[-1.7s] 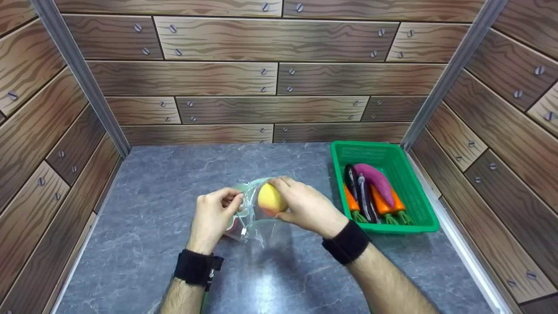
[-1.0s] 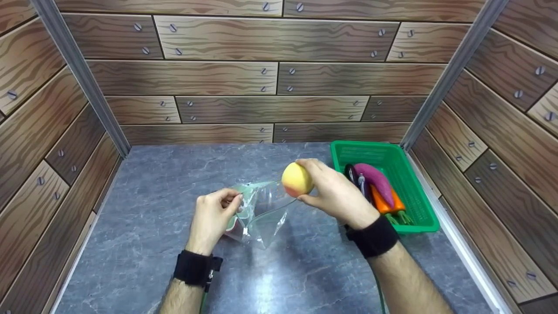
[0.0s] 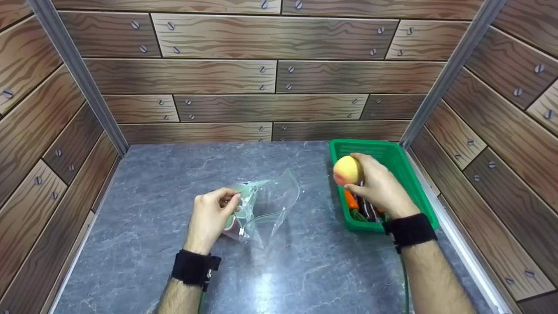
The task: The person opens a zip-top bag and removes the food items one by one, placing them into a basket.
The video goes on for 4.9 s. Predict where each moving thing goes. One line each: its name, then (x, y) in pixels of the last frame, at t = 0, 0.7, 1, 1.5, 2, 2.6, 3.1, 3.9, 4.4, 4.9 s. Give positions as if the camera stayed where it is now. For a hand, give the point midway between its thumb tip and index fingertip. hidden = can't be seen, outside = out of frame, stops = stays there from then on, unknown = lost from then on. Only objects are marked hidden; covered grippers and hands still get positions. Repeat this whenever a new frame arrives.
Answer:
clear zip-top bag with green cartoon print: (260, 209) (261, 209) (261, 209) (261, 210) (262, 210) (262, 209) (262, 210) (262, 216) (265, 220) (269, 223)
yellow peach: (347, 171) (367, 183) (374, 190) (382, 203) (384, 207) stops
left hand: (251, 198) (252, 198) (251, 199) (252, 199) (253, 199) (254, 199) (254, 198) (238, 200) (226, 208) (234, 218)
right hand: (354, 175) (372, 184) (380, 190) (384, 203) (381, 194) (342, 181) (302, 192) (286, 220) (280, 229) (272, 229)

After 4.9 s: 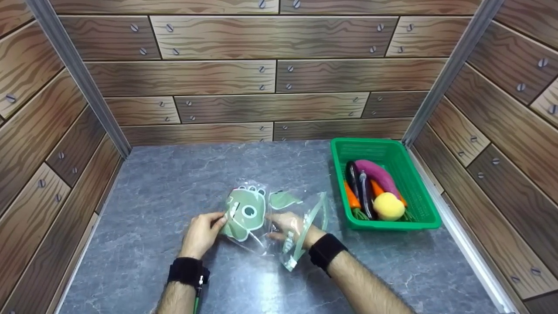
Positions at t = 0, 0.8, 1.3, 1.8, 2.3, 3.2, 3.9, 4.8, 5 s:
clear zip-top bag with green cartoon print: (270, 223) (274, 227) (275, 228) (266, 227) (257, 221) (259, 226) stops
red-yellow apple: hidden hidden (269, 225) (283, 220) (298, 215) (350, 180) (361, 194) (359, 189) (359, 189)
left hand: (235, 218) (250, 233) (242, 222) (228, 215) (216, 214) (214, 214) (215, 215) (217, 206) (220, 197)

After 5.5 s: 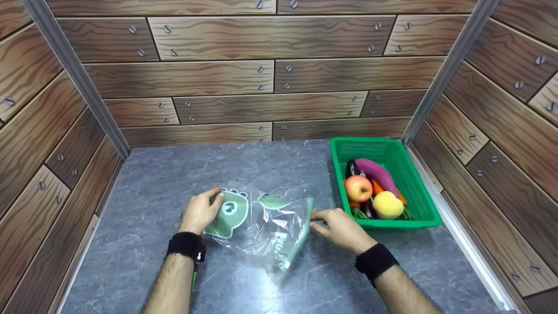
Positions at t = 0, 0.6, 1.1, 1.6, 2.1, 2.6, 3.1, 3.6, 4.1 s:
clear zip-top bag with green cartoon print: (260, 228) (260, 226) (267, 231) (273, 242) (272, 240) (256, 235) (248, 229) stops
red bell pepper: hidden hidden (249, 227) (262, 235) (267, 234) (286, 222) (316, 198) (368, 168) (380, 173)
left hand: (232, 194) (238, 204) (243, 212) (256, 224) (253, 226) (238, 224) (229, 223) stops
right hand: (316, 225) (298, 227) (289, 233) (276, 234) (280, 236) (298, 225) (328, 200) (376, 173) (389, 175)

